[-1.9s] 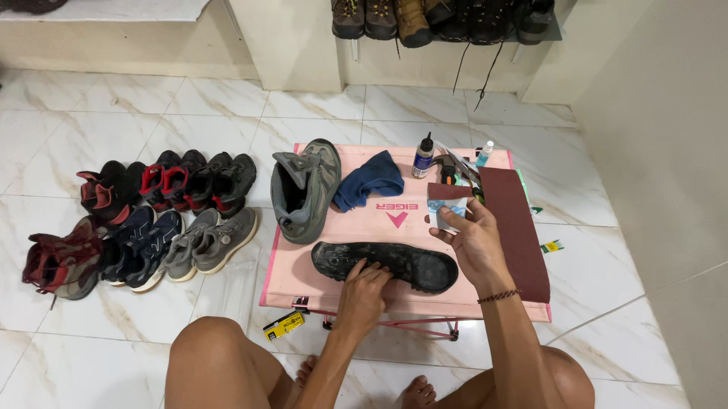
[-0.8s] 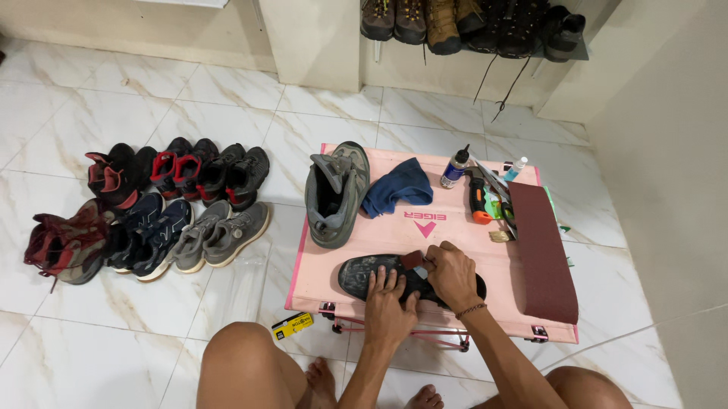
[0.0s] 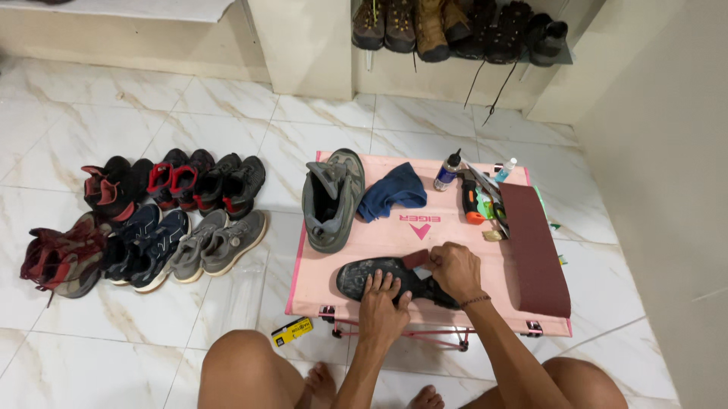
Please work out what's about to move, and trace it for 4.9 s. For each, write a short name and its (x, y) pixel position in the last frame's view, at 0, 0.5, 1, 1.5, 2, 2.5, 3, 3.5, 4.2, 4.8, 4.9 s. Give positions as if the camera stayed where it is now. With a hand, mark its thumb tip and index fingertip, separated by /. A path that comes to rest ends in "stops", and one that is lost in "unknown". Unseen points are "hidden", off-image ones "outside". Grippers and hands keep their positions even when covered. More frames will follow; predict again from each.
small piece of sandpaper: (419, 262) (427, 266) (414, 266) (409, 265) (411, 265) (412, 264) (396, 264) (418, 266) (388, 261) (393, 262) (408, 263)
right hand: (427, 265)/(437, 267) (435, 269)/(443, 267) (421, 266)/(428, 264) (419, 265)/(424, 263) (419, 266)/(429, 268) (415, 266)/(428, 265) (406, 264)/(414, 261) (420, 267)/(435, 265) (393, 262)/(408, 262) (399, 262)/(412, 263) (411, 263)/(426, 263)

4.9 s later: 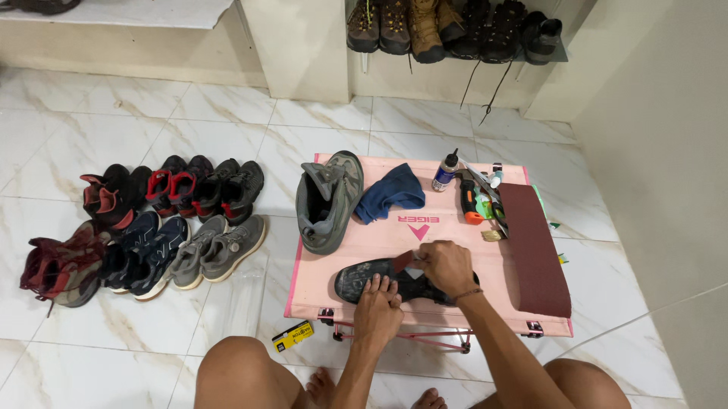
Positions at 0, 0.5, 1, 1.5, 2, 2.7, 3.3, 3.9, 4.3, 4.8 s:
small piece of sandpaper: (407, 264) (397, 263) (393, 262) (407, 262) (425, 265) (463, 249) (494, 213) (502, 208) (531, 207) (450, 242)
left hand: (394, 298)/(396, 284) (394, 297)/(393, 282) (393, 299)/(395, 286) (395, 301)/(394, 286) (397, 300)/(397, 286) (396, 297)/(395, 282) (415, 256)/(411, 258) (414, 255)/(413, 255) (412, 255)/(416, 256) (406, 257)/(404, 252)
right hand: (410, 264)/(426, 263) (401, 263)/(416, 262) (397, 264)/(413, 264) (408, 262)/(428, 263) (432, 266)/(447, 268) (466, 254)/(486, 256) (497, 218)/(514, 227) (503, 214)/(520, 226) (530, 212)/(536, 210) (442, 254)/(452, 240)

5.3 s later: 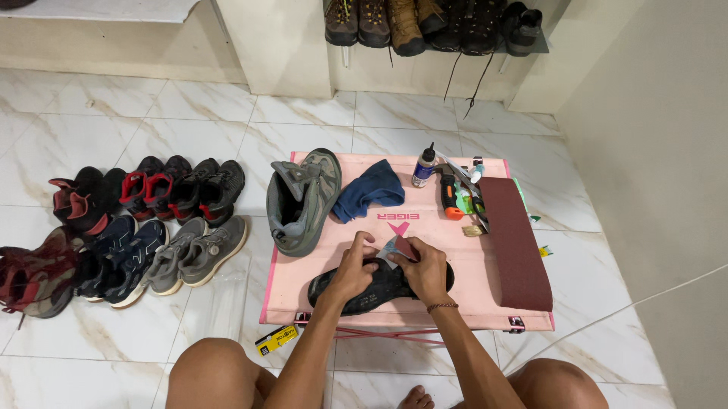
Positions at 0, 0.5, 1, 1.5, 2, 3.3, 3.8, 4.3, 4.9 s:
small piece of sandpaper: (397, 250) (391, 261) (388, 261) (393, 256) (391, 262) (450, 233) (423, 262) (437, 249) (450, 226)
left hand: (377, 267)/(373, 245) (379, 271)/(370, 239) (372, 271)/(368, 238) (373, 271)/(369, 242) (373, 272)/(371, 243) (403, 263)/(398, 263) (413, 283)/(378, 254) (409, 283)/(388, 260) (430, 306)/(429, 296)
right hand: (390, 253)/(402, 247) (395, 266)/(397, 256) (394, 267)/(396, 258) (393, 263)/(401, 255) (401, 266)/(397, 261) (445, 244)/(455, 241) (435, 265)/(425, 255) (439, 255)/(441, 247) (456, 253)/(445, 208)

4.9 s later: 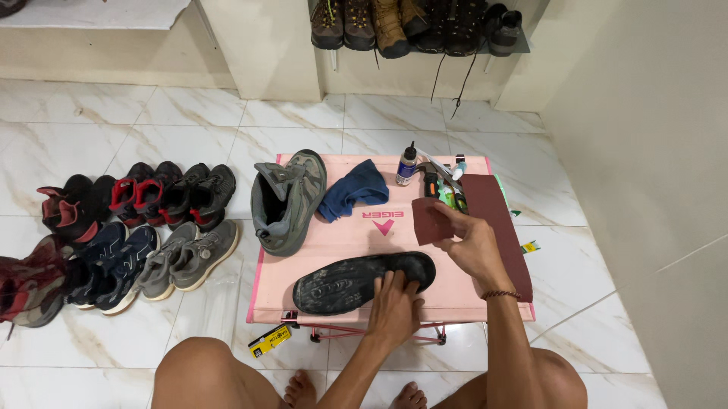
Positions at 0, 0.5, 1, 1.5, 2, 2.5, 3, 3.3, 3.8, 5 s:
black shoe sole: (364, 282) (365, 279) (387, 268) (382, 223) (352, 227) (382, 234) stops
small piece of sandpaper: (432, 222) (423, 238) (434, 244) (401, 250) (387, 251) (390, 247) (383, 242) (385, 254) (384, 254) (378, 250)
left hand: (418, 302)/(417, 292) (382, 289)/(389, 297) (380, 279)/(380, 295) (359, 240)/(357, 228) (341, 276)/(335, 277) (374, 297)/(373, 293) (379, 292)/(374, 291) (393, 291)/(385, 269) (385, 290)/(384, 275) (383, 288)/(383, 278)
right hand: (439, 248)/(427, 205) (437, 251)/(432, 258) (445, 248)/(425, 242) (404, 262)/(400, 253) (393, 260)/(388, 250) (385, 245)/(384, 241) (380, 253)/(377, 248) (387, 255)/(381, 252) (390, 253)/(391, 253) (380, 250)/(380, 247)

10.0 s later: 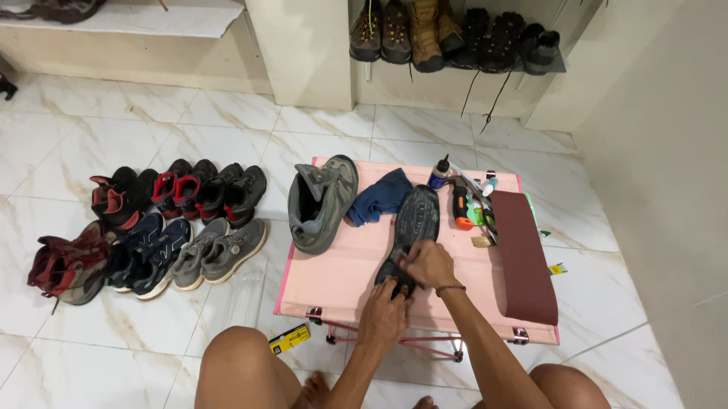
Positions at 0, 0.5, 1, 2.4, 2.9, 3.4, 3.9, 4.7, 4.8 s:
black shoe sole: (409, 242) (409, 242) (404, 255) (412, 255) (412, 254) (405, 256) (401, 278) (409, 276) (407, 271)
small piece of sandpaper: (403, 260) (400, 257) (439, 232) (472, 226) (468, 226) (466, 227) (471, 229) (466, 248) (466, 248)
left hand: (404, 300)/(405, 289) (405, 297)/(406, 289) (403, 309)/(404, 303) (410, 297)/(403, 274) (415, 298)/(406, 272) (417, 302)/(415, 261) (420, 316)/(414, 268) (413, 324)/(383, 286) (408, 319)/(379, 281)
right hand: (402, 260)/(409, 266) (401, 259)/(408, 261) (438, 231)/(450, 237) (472, 227)/(483, 235) (468, 227)/(479, 235) (469, 231)/(475, 230) (474, 233)/(482, 230) (365, 208)/(381, 187) (379, 207)/(386, 191)

